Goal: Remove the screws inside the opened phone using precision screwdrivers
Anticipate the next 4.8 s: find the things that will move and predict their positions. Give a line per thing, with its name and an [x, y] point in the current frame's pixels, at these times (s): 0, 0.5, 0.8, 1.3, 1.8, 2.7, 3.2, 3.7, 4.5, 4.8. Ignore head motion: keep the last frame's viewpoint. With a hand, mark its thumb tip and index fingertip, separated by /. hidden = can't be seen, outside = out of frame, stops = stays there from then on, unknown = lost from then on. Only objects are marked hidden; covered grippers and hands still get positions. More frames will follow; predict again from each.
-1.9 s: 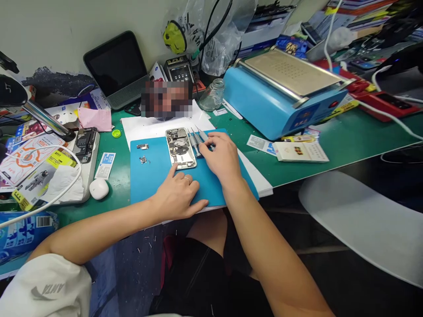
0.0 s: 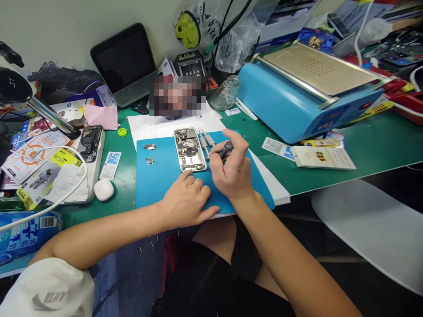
dark gray precision screwdriver: [221, 153] [226, 151] [210, 154] [208, 154] [207, 152] [231, 142] [226, 145] [228, 144] [226, 147] [225, 147]
left hand: [221, 210]/[200, 198] [220, 210]/[201, 198] [220, 210]/[201, 198] [221, 210]/[201, 198] [220, 208]/[201, 197] [198, 162]/[192, 152] [196, 159]/[197, 160] [196, 160]/[196, 163] [198, 162]/[195, 167] [197, 163]/[195, 167]
right hand: [216, 155]/[220, 132] [220, 150]/[233, 132] [205, 157]/[214, 143] [204, 154]/[211, 142] [204, 153]/[211, 141] [228, 143]/[245, 125] [223, 144]/[238, 125] [225, 144]/[241, 126] [222, 147]/[237, 127] [220, 147]/[234, 128]

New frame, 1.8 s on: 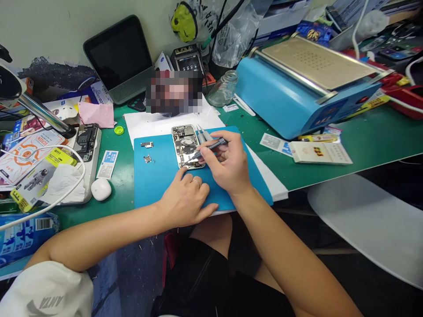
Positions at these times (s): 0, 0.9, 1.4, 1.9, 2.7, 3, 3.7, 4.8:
dark gray precision screwdriver: [206, 149] [230, 138] [225, 141] [227, 140] [225, 144] [224, 143] [223, 143] [211, 147]
left hand: [219, 206]/[200, 195] [196, 159]/[190, 150] [194, 156]/[195, 158] [194, 157]/[195, 160] [196, 159]/[193, 165] [195, 160]/[193, 164] [195, 160]/[194, 164] [220, 219]/[204, 201]
right hand: [202, 150]/[210, 137] [227, 139]/[244, 121] [222, 141]/[237, 120] [223, 141]/[240, 122] [221, 143]/[236, 123] [219, 144]/[233, 123] [216, 146]/[234, 120] [202, 154]/[217, 131]

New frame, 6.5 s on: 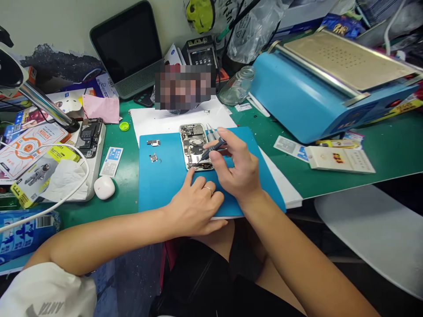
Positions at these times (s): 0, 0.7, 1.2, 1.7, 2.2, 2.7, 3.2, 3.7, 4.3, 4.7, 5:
dark gray precision screwdriver: [211, 151] [206, 149] [204, 150] [205, 148] [205, 149] [209, 150] [207, 151] [210, 150] [220, 142] [215, 145] [211, 146]
right hand: [211, 155]/[217, 132] [207, 151]/[207, 130] [201, 153]/[203, 130] [204, 151]/[201, 132] [213, 149]/[208, 131] [211, 149]/[206, 129] [207, 150]/[206, 133] [204, 149]/[204, 134] [213, 146]/[224, 125] [209, 148]/[218, 128] [205, 147]/[215, 128]

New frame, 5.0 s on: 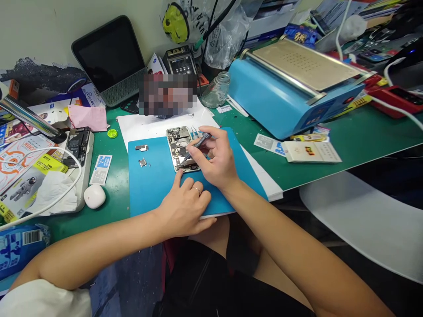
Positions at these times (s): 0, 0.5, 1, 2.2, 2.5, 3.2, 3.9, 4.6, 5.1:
dark gray precision screwdriver: [195, 149] [194, 149] [201, 138] [203, 141] [203, 143] [202, 143] [201, 139] [204, 139] [204, 137]
left hand: [214, 219]/[200, 202] [214, 219]/[200, 202] [219, 219]/[195, 202] [183, 163]/[179, 163] [183, 163]/[177, 165] [181, 161]/[175, 165] [183, 159]/[177, 163] [184, 160]/[180, 161] [184, 159]/[180, 161]
right hand: [190, 150]/[197, 132] [189, 150]/[197, 132] [194, 142]/[202, 125] [198, 142]/[207, 125] [197, 142]/[206, 126] [197, 144]/[206, 124] [197, 141]/[209, 122] [201, 138]/[213, 120] [200, 137]/[212, 121]

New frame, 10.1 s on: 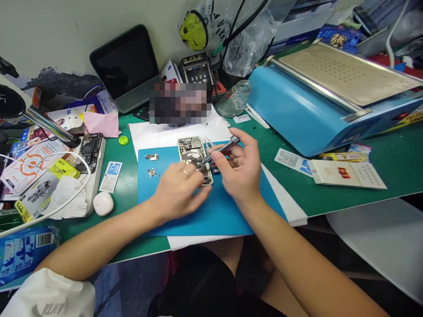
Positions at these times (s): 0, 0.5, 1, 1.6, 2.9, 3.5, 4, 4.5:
dark gray precision screwdriver: [217, 152] [215, 155] [211, 161] [205, 169] [196, 170] stops
left hand: [212, 186]/[200, 188] [237, 246]/[211, 216] [232, 243]/[212, 216] [233, 242]/[215, 211] [232, 241]/[213, 214] [232, 241]/[214, 212] [232, 241]/[214, 212] [232, 240]/[220, 204]
right hand: [213, 153]/[228, 131] [211, 159]/[226, 134] [208, 165]/[220, 143] [201, 173]/[213, 154] [194, 174]/[198, 156] stops

